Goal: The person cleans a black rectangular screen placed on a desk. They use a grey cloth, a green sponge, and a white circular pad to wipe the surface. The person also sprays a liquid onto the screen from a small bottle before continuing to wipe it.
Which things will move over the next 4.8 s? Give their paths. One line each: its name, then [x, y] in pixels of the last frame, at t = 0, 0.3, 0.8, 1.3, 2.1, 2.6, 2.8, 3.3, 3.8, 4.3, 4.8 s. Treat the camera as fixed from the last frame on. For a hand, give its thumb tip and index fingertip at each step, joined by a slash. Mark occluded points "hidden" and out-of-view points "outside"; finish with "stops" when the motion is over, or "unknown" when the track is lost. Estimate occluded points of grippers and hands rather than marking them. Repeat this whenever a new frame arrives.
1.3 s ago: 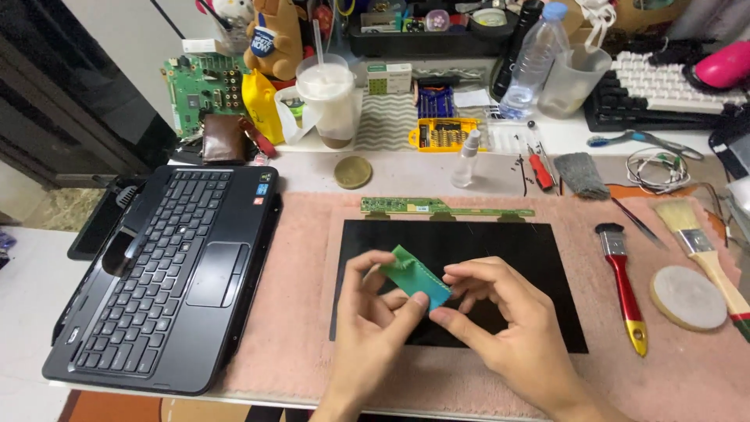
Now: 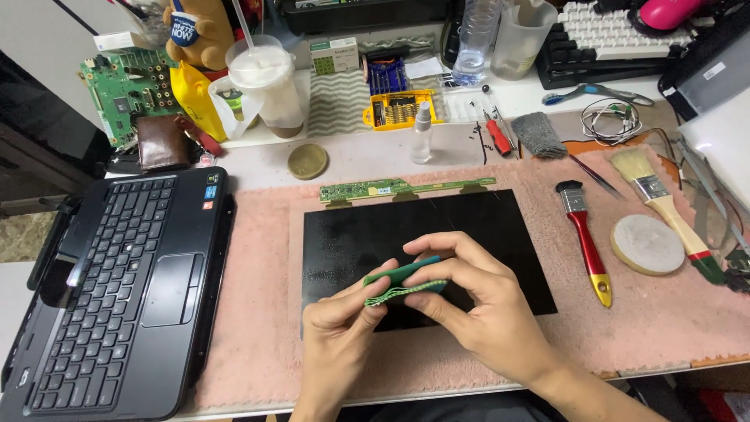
green and blue cleaning cloth: [404, 281] [402, 283] [402, 290] [399, 292] [435, 318] [441, 313] [440, 304] [443, 318] [442, 320] [443, 325] [448, 325]
left hand: [386, 303]/[392, 278] [379, 306]/[389, 281] [397, 309]/[393, 295] [395, 305]/[381, 301] [430, 307]/[438, 312] [443, 318]/[445, 318] [448, 323]/[448, 316] [436, 310]/[442, 311] [440, 316]/[441, 322] [440, 328]/[439, 328] [470, 341]/[452, 322]
right hand: [410, 297]/[406, 288] [414, 295]/[408, 289] [417, 300]/[411, 291] [417, 303]/[415, 297] [445, 313]/[453, 293] [453, 314]/[459, 313] [452, 313]/[451, 303] [454, 306]/[443, 302] [449, 308]/[446, 304] [444, 313]/[444, 309] [453, 309]/[447, 296]

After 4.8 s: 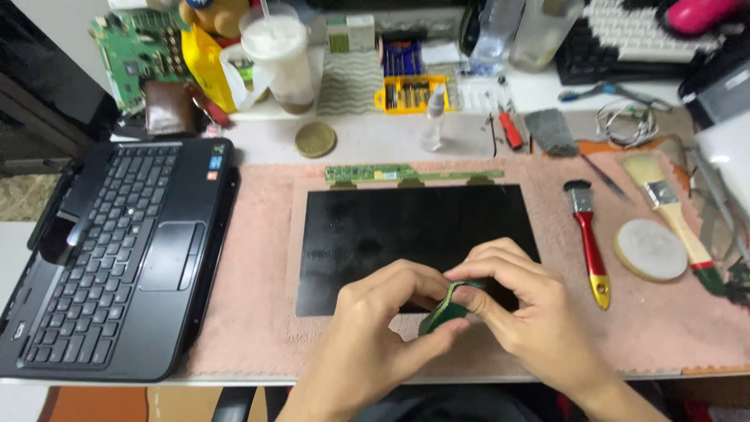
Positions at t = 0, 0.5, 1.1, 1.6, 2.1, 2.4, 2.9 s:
green and blue cleaning cloth: [445, 308] [472, 305] [478, 281] [473, 257] [473, 253] [486, 260] [493, 262]
left hand: [466, 324]/[450, 304] [483, 283]/[474, 268] [496, 251]/[476, 246] [508, 255]/[503, 247] [500, 240]/[481, 252] [467, 220]/[437, 277] [466, 246]/[466, 241]
right hand: [452, 294]/[447, 281] [495, 271]/[497, 263] [509, 248]/[505, 246] [514, 240]/[516, 238] [514, 240]/[517, 237] [512, 243]/[515, 242] [525, 240]/[522, 237]

